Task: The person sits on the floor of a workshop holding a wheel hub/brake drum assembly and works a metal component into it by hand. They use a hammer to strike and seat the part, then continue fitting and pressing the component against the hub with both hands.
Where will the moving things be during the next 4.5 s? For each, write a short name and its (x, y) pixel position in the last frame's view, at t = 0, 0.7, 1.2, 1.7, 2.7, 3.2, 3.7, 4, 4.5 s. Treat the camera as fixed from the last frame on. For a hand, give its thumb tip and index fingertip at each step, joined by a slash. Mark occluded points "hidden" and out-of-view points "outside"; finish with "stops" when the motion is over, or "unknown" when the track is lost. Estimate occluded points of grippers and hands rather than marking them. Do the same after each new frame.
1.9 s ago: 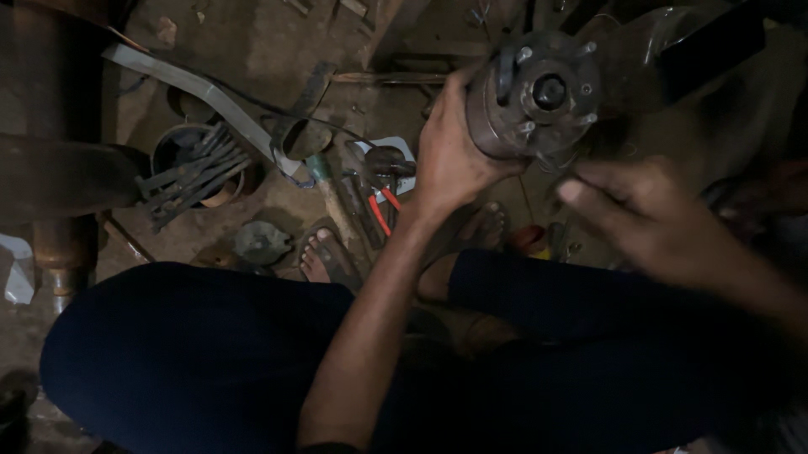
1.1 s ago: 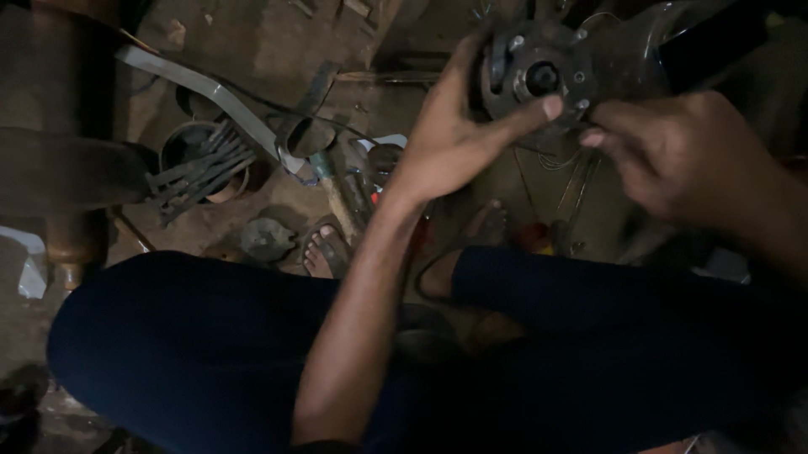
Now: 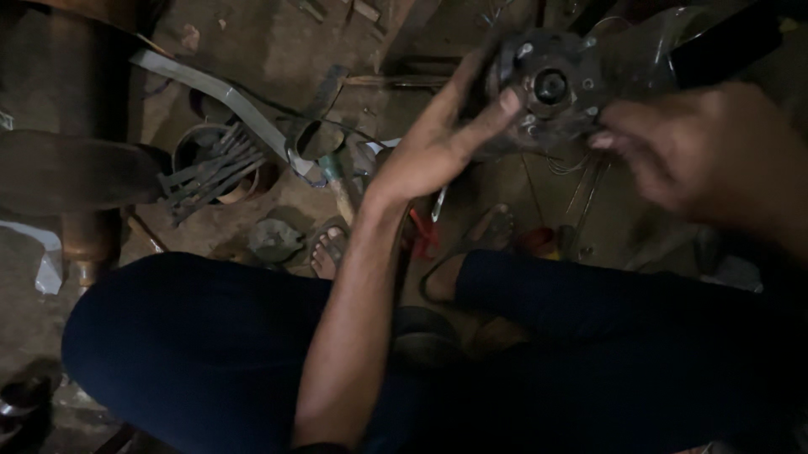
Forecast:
thin dark metal wrench: (616, 134) (609, 167) (604, 190) (578, 171) (514, 150) (552, 176) (574, 172) (601, 159) (610, 145)
left hand: (512, 110)/(485, 38) (541, 182)/(497, 39) (541, 159)/(493, 51) (550, 156)/(489, 63) (499, 125)/(488, 90) (534, 138)/(505, 71) (539, 162)/(507, 60) stops
right hand: (612, 145)/(609, 132) (584, 175)/(588, 199) (578, 156)/(581, 224) (552, 180)/(549, 237) (485, 135)/(450, 147) (529, 172)/(511, 164) (559, 179)/(547, 173) (579, 170)/(567, 162) (587, 158)/(580, 148)

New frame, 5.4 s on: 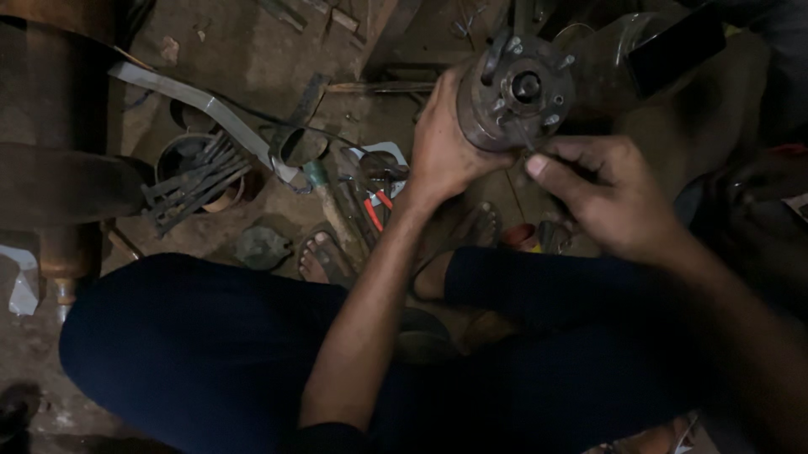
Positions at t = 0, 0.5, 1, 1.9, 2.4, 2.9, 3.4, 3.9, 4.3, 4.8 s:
round metal hub with studs: (515, 93) (502, 93) (434, 91) (504, 93) (485, 91) (468, 88) (471, 75) (484, 85) stops
thin dark metal wrench: (555, 159) (552, 160) (531, 149) (491, 130) (501, 124) (509, 120) (516, 116) (528, 142) (524, 150) (530, 131)
left hand: (505, 164)/(470, 74) (480, 168)/(447, 97) (487, 162)/(453, 90) (451, 94)/(453, 67) unknown
right hand: (534, 170)/(520, 178) (510, 163)/(494, 190) (486, 213)/(429, 146) (443, 138)/(421, 189) unknown

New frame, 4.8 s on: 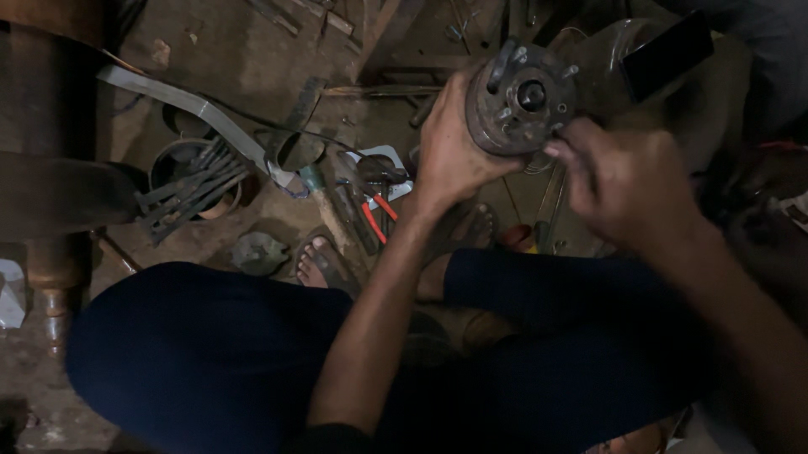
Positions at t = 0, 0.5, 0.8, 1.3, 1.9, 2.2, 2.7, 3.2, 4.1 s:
round metal hub with studs: (520, 100) (520, 101) (521, 101) (520, 113) (517, 128) (499, 107) (508, 104) stops
thin dark metal wrench: (574, 148) (562, 163) (543, 180) (526, 159) (503, 154) (491, 151) (555, 174) (556, 163) (547, 181)
left hand: (520, 158)/(484, 63) (520, 150)/(484, 64) (512, 140)/(481, 64) (499, 129)/(471, 80) (479, 151)/(464, 109) (470, 123)/(463, 81) (515, 166)/(481, 75) (521, 160)/(485, 70) (518, 144)/(477, 68)
right hand: (551, 153)/(566, 154) (538, 150)/(519, 189) (531, 134)/(497, 215) (503, 154)/(500, 209) (472, 135)/(453, 185) (465, 134)/(431, 172) (541, 175)/(532, 167) (543, 152)/(544, 159) (535, 143)/(493, 206)

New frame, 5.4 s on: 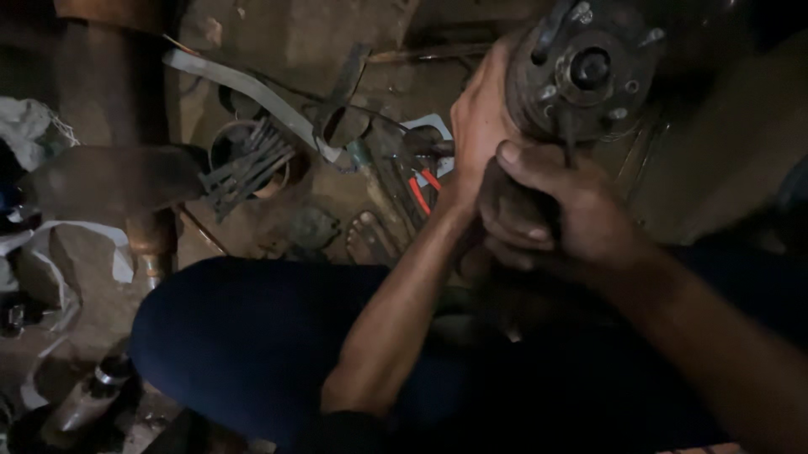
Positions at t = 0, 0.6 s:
round metal hub with studs: (581, 73) (552, 79)
thin dark metal wrench: (568, 141) (638, 159)
left hand: (520, 80)/(509, 30) (590, 144)/(509, 38)
right hand: (514, 148)/(503, 216) (715, 123)/(656, 133)

